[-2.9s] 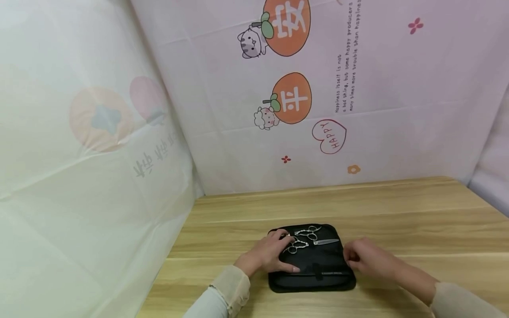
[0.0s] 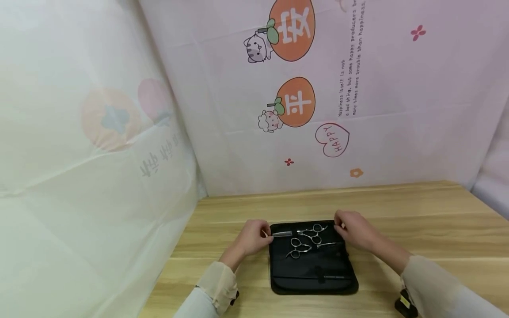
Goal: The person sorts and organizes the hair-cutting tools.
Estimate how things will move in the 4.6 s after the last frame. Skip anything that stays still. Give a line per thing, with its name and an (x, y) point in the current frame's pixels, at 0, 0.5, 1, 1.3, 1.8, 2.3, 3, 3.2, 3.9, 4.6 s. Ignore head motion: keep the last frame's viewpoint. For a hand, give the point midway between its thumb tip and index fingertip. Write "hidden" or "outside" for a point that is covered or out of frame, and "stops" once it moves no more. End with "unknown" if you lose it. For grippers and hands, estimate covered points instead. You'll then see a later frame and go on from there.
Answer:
black zippered tool case: (313, 258) (313, 263) (315, 273) stops
left hand: (276, 237) (280, 242) (283, 269) (285, 283) (299, 284) (309, 284) stops
right hand: (339, 227) (347, 245) (357, 273) (363, 296) (359, 263) (356, 259) (357, 259) (358, 261) (360, 266) (366, 273)

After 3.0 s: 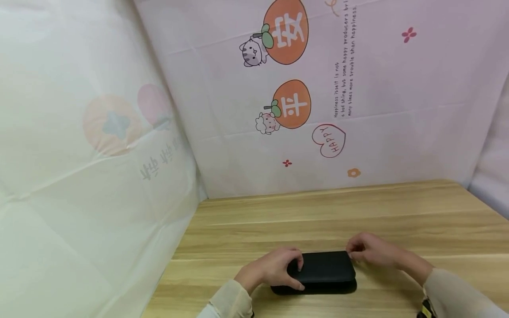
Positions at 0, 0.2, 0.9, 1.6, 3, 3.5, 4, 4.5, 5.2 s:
left hand: (307, 280) (306, 282) (307, 283) (307, 282) (303, 280) (303, 280) (317, 289) (320, 301) (316, 287)
right hand: (353, 257) (355, 259) (356, 264) (362, 271) (327, 301) (318, 299) (320, 298) (317, 294) (315, 273)

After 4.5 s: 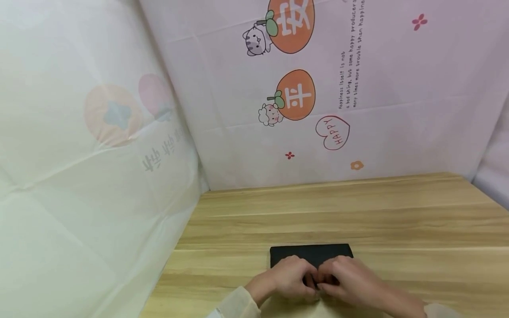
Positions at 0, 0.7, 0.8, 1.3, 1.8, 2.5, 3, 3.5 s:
left hand: (324, 293) (320, 279) (319, 280) (316, 285) (302, 283) (277, 279) (272, 265) (272, 258)
right hand: (322, 287) (319, 266) stops

